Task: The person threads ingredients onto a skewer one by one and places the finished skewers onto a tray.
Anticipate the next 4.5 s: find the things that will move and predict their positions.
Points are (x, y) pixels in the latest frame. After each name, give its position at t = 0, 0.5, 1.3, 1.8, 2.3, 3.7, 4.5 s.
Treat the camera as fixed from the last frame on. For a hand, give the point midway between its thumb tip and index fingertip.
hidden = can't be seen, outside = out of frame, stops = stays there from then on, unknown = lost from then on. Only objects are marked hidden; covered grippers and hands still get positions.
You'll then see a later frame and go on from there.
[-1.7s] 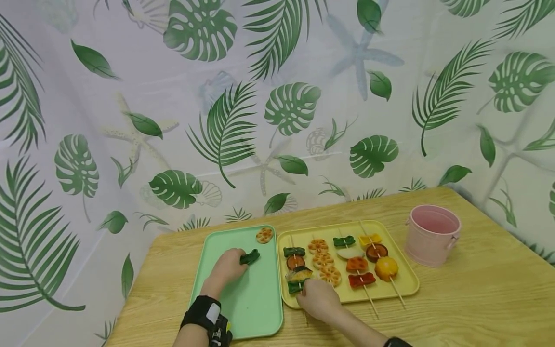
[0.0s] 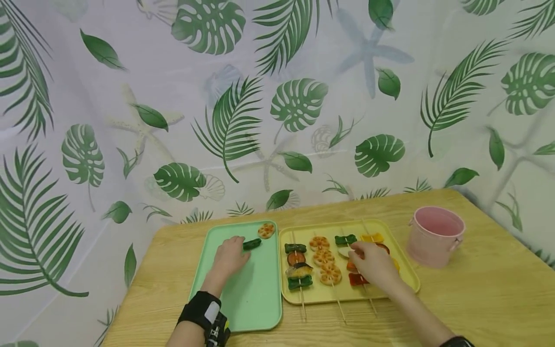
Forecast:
green pepper piece: (251, 244) (254, 245) (258, 244) (257, 233) stops
left hand: (258, 240) (265, 241) (268, 243) (265, 232) stops
right hand: (350, 244) (340, 271) (323, 275) (325, 280) stops

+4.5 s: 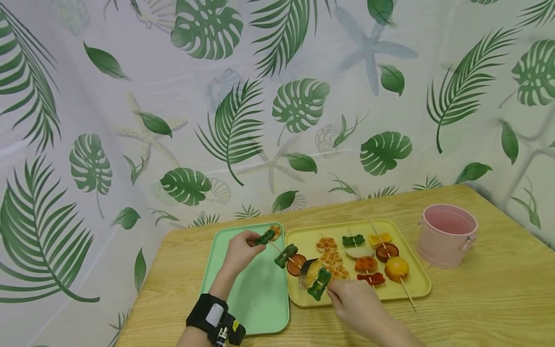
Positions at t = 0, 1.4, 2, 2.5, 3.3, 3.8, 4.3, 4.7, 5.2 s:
mixed vegetable skewer with green peppers: (304, 269) (301, 265) (297, 260) (320, 257) (317, 262) (316, 257) (314, 278) stops
green pepper piece: (265, 237) (266, 236) (272, 239) (301, 232) (299, 238) (288, 231) (282, 256) stops
lotus root slice: (275, 231) (275, 231) (275, 231) (275, 231) (274, 234) (261, 230) (259, 237) (263, 240) (265, 241)
left hand: (273, 235) (272, 236) (278, 238) (273, 226) (284, 230) (270, 227) (269, 234) (272, 236) (275, 236)
right hand: (333, 286) (329, 282) (321, 276) (337, 280) (337, 282) (337, 278) (345, 294) stops

